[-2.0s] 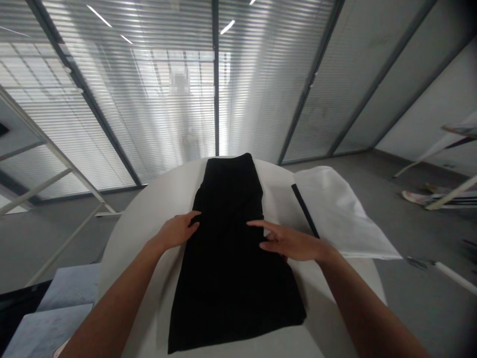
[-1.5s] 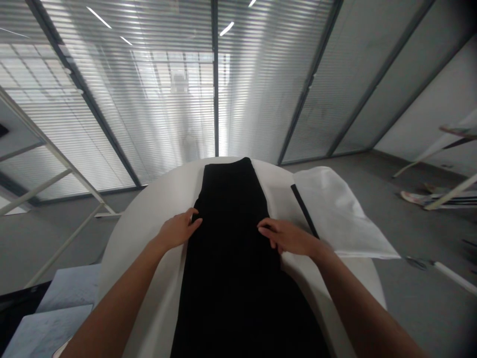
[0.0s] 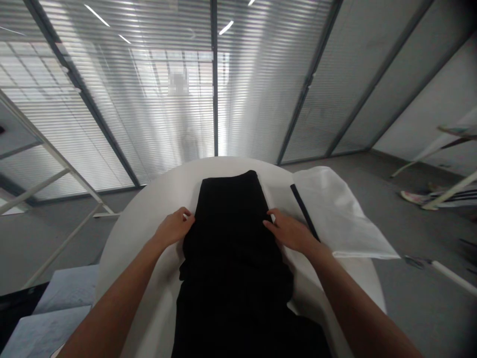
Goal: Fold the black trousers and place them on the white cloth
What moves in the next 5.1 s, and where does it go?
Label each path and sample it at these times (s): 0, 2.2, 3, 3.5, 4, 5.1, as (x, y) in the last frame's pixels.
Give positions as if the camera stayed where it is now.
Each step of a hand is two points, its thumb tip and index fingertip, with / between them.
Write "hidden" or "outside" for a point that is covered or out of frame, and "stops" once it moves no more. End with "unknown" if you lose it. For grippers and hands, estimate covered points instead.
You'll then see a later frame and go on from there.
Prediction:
black trousers: (233, 264) (231, 246) (234, 259) stops
left hand: (194, 219)/(192, 220) (200, 183)/(196, 178) (201, 189)/(202, 189) (225, 199)/(221, 189) (216, 201)/(212, 190) (198, 205)/(199, 198)
right hand: (266, 224)/(266, 218) (263, 177)/(264, 173) (255, 191)/(253, 192) (235, 192)/(236, 184) (243, 195)/(245, 187) (252, 199)/(255, 202)

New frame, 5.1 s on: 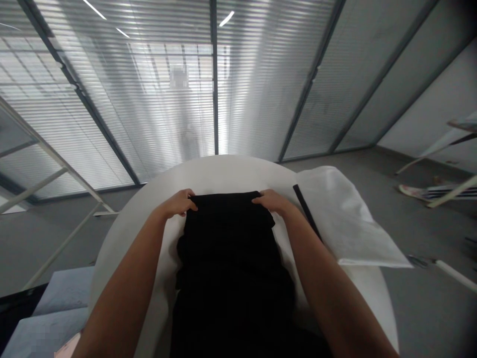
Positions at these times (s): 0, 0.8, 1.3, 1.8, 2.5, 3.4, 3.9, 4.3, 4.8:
black trousers: (231, 268) (228, 258) (230, 270) (229, 270) (228, 271) (228, 267) (226, 243) (226, 253) (227, 259)
left hand: (196, 208)/(197, 201) (194, 190)/(190, 180) (184, 202)/(193, 199) (215, 197)/(209, 193) (225, 205)/(219, 203) (195, 210)/(197, 210) (193, 188)/(192, 181) (183, 206)/(189, 202) (212, 203)/(207, 204)
right hand: (253, 201)/(256, 204) (264, 183)/(263, 179) (264, 193)/(257, 195) (234, 194)/(234, 190) (227, 203)/(227, 197) (251, 210)/(243, 203) (254, 182)/(249, 176) (265, 202)/(253, 198) (228, 210)/(226, 206)

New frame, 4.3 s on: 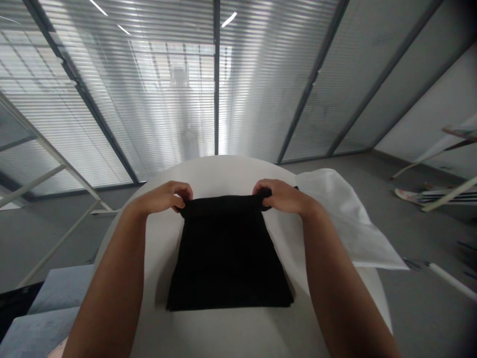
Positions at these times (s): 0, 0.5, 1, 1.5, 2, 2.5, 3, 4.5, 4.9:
black trousers: (227, 253) (228, 259) (228, 259) (229, 259) (229, 246) (225, 219) (223, 239) (226, 216) (224, 217)
left hand: (185, 205)/(191, 202) (213, 203)/(208, 203) (221, 205)/(215, 207) (213, 206)/(204, 215) (205, 205)/(199, 210) (189, 183)/(188, 191) (221, 207)/(213, 214) (218, 199)/(213, 194) (205, 200)/(204, 195)
right hand: (266, 203)/(255, 199) (229, 210)/(227, 207) (224, 209)/(227, 207) (242, 208)/(250, 211) (248, 202)/(252, 202) (254, 196)/(255, 202) (222, 209)/(224, 212) (234, 198)/(235, 197) (242, 202)/(242, 197)

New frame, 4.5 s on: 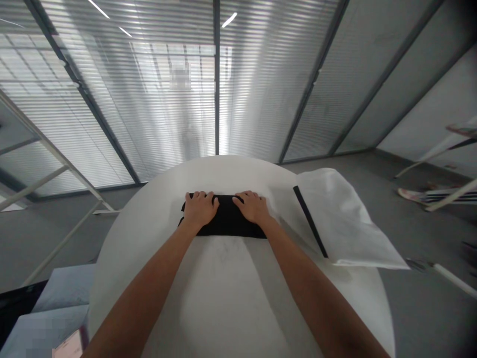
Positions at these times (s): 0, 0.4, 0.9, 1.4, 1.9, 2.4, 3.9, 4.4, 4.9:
black trousers: (226, 216) (224, 216) (230, 233) (226, 237) (312, 229) (345, 208) (357, 214) stops
left hand: (218, 199)/(213, 194) (205, 200)/(204, 195) (187, 203)/(191, 201) (184, 207)/(186, 205) (185, 211)/(187, 204) (185, 212)/(187, 204) unknown
right hand: (234, 198)/(236, 196) (242, 201)/(242, 197) (250, 218)/(258, 221) (213, 209)/(223, 211) (308, 180)/(314, 191) (352, 182)/(362, 194) (248, 245)/(246, 224) (248, 246)/(245, 224) unknown

